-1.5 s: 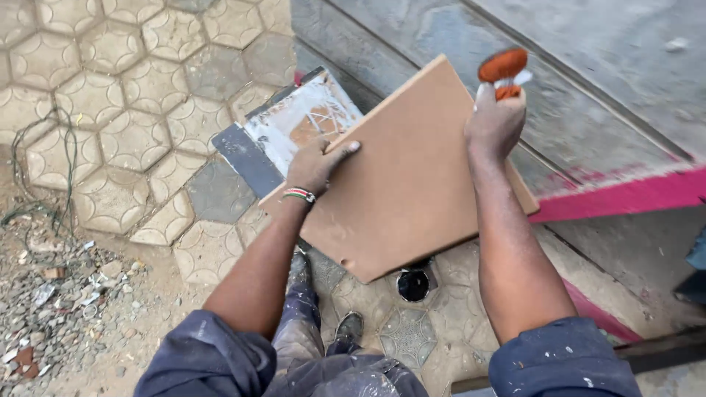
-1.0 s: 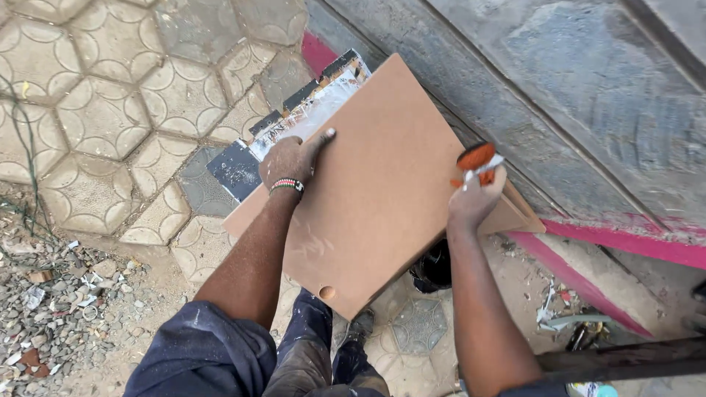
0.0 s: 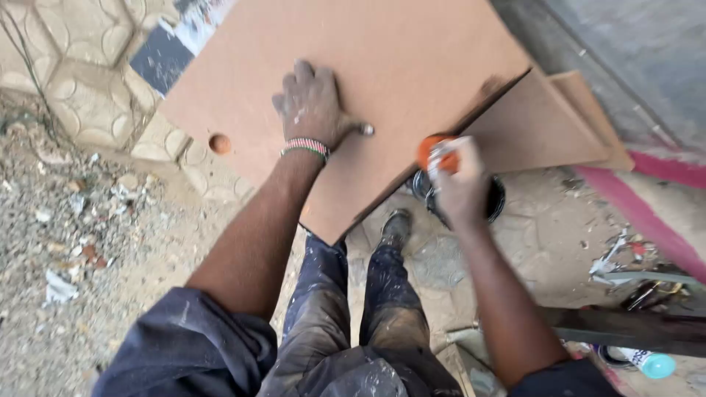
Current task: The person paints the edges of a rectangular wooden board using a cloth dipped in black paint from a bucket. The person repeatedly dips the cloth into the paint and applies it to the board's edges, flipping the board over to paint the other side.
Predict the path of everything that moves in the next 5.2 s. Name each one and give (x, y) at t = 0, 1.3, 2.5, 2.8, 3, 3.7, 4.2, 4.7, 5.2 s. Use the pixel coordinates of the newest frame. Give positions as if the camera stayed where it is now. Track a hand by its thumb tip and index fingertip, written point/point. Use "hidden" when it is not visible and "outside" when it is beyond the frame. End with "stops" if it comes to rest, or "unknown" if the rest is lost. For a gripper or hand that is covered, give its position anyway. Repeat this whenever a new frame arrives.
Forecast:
wooden board with two round hinge holes: (336, 72) (329, 153) (329, 153) (329, 153) (329, 153) (330, 66) (325, 87) (320, 83) (307, 108)
orange cloth paint pad: (438, 154) (455, 187) (458, 213) (455, 212) (484, 188) (541, 116) (463, 220) (519, 146) (422, 250)
left hand: (377, 130)/(327, 87) (413, 246)/(410, 242) (426, 232)/(427, 212) (429, 229)/(437, 214) (436, 221)/(441, 206) (417, 146)/(385, 90) (374, 151)/(372, 95) (395, 139)/(371, 91) (398, 148)/(368, 112)
right hand: (439, 158)/(441, 151) (460, 187)/(460, 181) (461, 204)/(458, 198) (466, 199)/(460, 195) (495, 193)/(485, 185) (523, 131)/(530, 114) (469, 233)/(473, 205) (534, 150)/(532, 142) (434, 248)/(429, 234)

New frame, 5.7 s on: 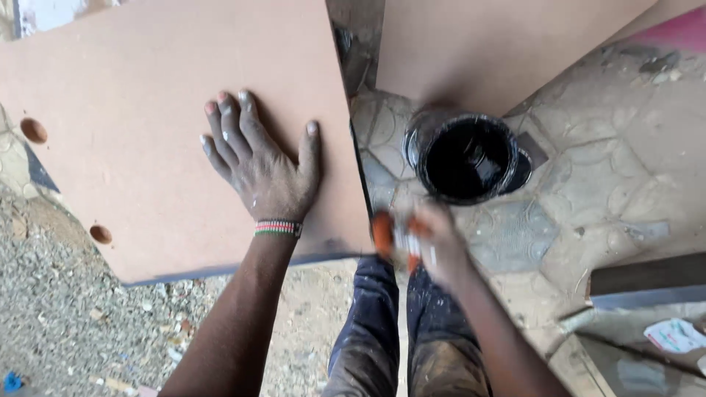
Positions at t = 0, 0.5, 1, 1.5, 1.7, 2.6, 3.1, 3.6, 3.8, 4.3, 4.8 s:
wooden board with two round hinge holes: (199, 138) (195, 139) (230, 169) (229, 160) (219, 162) (229, 156) (223, 145) (222, 156) (221, 146) (214, 159) (215, 158)
orange cloth paint pad: (392, 235) (402, 265) (401, 212) (407, 182) (417, 130) (373, 329) (348, 319) (375, 260) (388, 233) (403, 170) (434, 73)
left hand: (315, 124)/(243, 94) (319, 126)/(248, 94) (350, 191)/(295, 143) (339, 120)/(246, 73) (341, 121)/(246, 73) (350, 116)/(259, 66) (339, 133)/(259, 75) (337, 143)/(258, 80) (341, 132)/(257, 70) (339, 146)/(255, 80) (339, 152)/(256, 83)
right hand: (403, 213)/(394, 218) (408, 242)/(405, 240) (409, 207)/(400, 187) (409, 184)/(416, 173) (417, 130)/(434, 133) (382, 332)/(379, 323) (356, 325)/(346, 317) unknown

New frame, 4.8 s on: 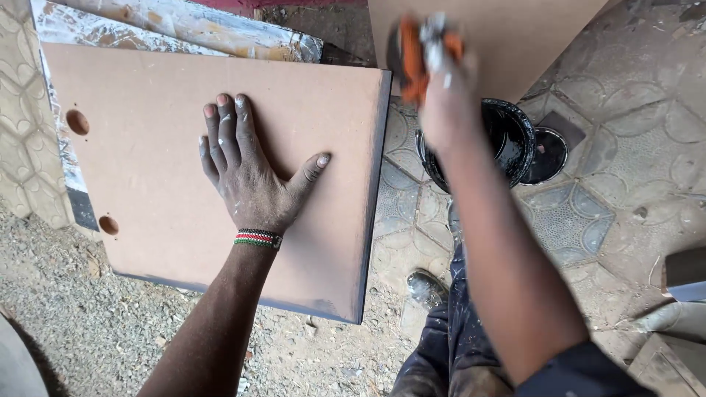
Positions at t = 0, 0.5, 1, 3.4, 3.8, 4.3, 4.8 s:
wooden board with two round hinge holes: (221, 182) (225, 181) (223, 181) hidden (254, 188) stops
orange cloth paint pad: (413, 57) (386, 244) (414, 102) (392, 292) (467, 155) (480, 132) (488, 150)
right hand: (437, 42)/(411, 45) (376, 228)/(379, 245) (418, 105)/(422, 100) (395, 272)/(374, 244) (470, 154)/(468, 137) (482, 134)/(478, 129) (487, 134)/(484, 136)

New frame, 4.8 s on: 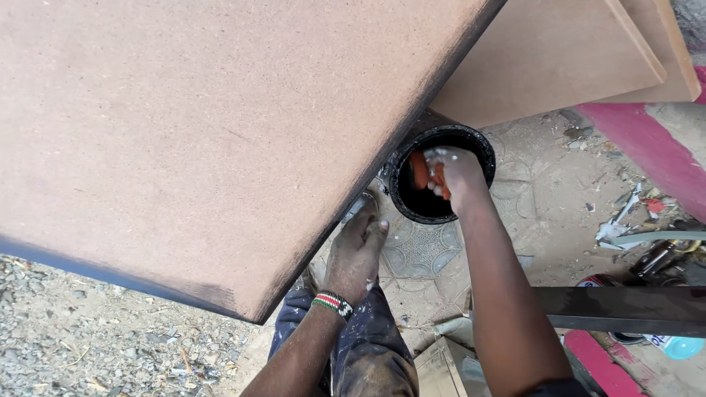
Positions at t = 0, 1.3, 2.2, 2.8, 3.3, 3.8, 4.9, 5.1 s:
wooden board with two round hinge holes: (210, 116) (210, 116) (76, 5) outside (63, 3) (68, 5) (63, 16) (32, 2)
orange cloth paint pad: (425, 173) (456, 177) (335, 236) (404, 147) (285, 299) outside outside (541, 2)
left hand: (386, 215)/(376, 201) (369, 218)/(376, 207) outside (327, 5)/outside (323, 6)/outside (323, 31)/outside (317, 32)/outside (315, 29)/outside
right hand: (431, 158)/(427, 158) (470, 175)/(448, 170) (351, 247)/(349, 221) (417, 152)/(425, 145) (304, 309)/(300, 291) outside outside outside/(564, 1)

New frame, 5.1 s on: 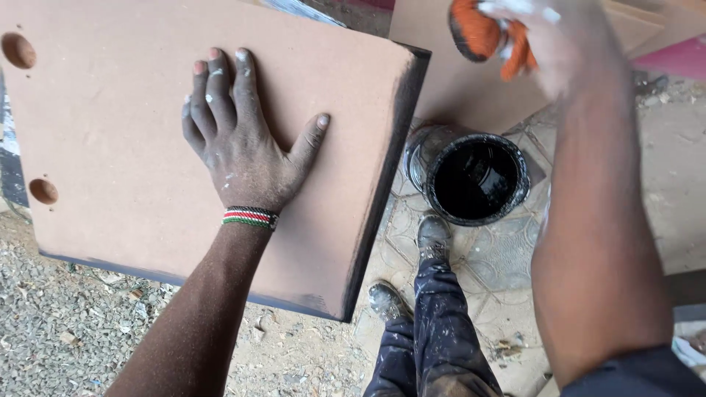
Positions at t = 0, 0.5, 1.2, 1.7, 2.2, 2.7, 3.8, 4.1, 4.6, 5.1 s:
wooden board with two round hinge holes: (204, 154) (213, 151) (220, 154) (215, 152) (204, 148) (199, 130) (211, 156) (222, 154) (262, 139) (254, 150)
orange cloth paint pad: (483, 31) (382, 302) (490, 39) (500, 52) (389, 224) (423, 142) (401, 198) (381, 317) (342, 352) (400, 17)
left hand: (329, 116)/(243, 55) (329, 111)/(245, 51) (329, 114)/(243, 56) (328, 115)/(242, 57) (328, 111)/(243, 51) (338, 124)/(244, 56) (336, 126)/(240, 66) (336, 127)/(247, 87) (341, 128)/(251, 71) (333, 118)/(251, 58)
right hand: (500, 13)/(500, 23) (390, 280)/(389, 285) (493, 21)/(483, 17) (511, 52)/(492, 44) (399, 192)/(381, 196) (436, 128)/(430, 140) (396, 168)/(390, 180) (371, 297)/(378, 315) (344, 341)/(349, 344) (401, 35)/(412, 19)

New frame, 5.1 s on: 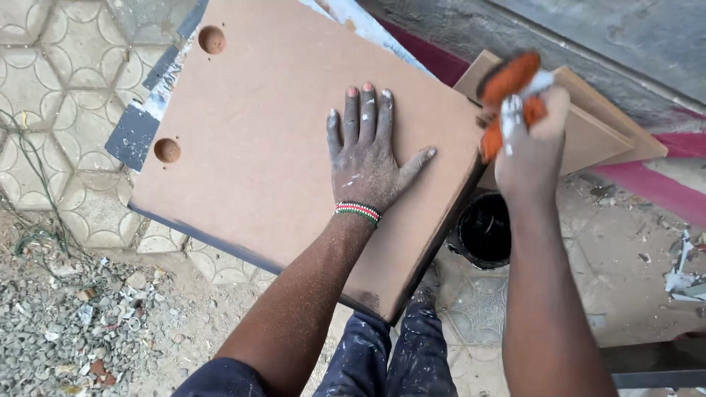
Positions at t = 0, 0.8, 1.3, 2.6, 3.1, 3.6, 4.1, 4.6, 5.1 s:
wooden board with two round hinge holes: (303, 165) (348, 146) (320, 157) (363, 168) (355, 165) (344, 177) (337, 182) (342, 178) (338, 163)
orange cloth paint pad: (509, 94) (492, 256) (452, 223) (375, 356) (443, 201) (398, 326) (393, 355) (420, 241) (407, 311)
left hand: (433, 149)/(384, 91) (416, 205)/(417, 145) (420, 162)/(406, 113) (428, 188)/(389, 132) (423, 190)/(385, 134) (418, 183)/(387, 135) (416, 182)/(388, 135) (428, 181)/(394, 133) (421, 182)/(391, 135)
right hand: (505, 105)/(517, 97) (493, 250)/(491, 243) (458, 233)/(448, 225) (382, 350)/(380, 348) (442, 209)/(451, 202) (406, 330)/(400, 317) (397, 353)/(392, 352) (440, 224)/(418, 240) (419, 315)/(413, 296)

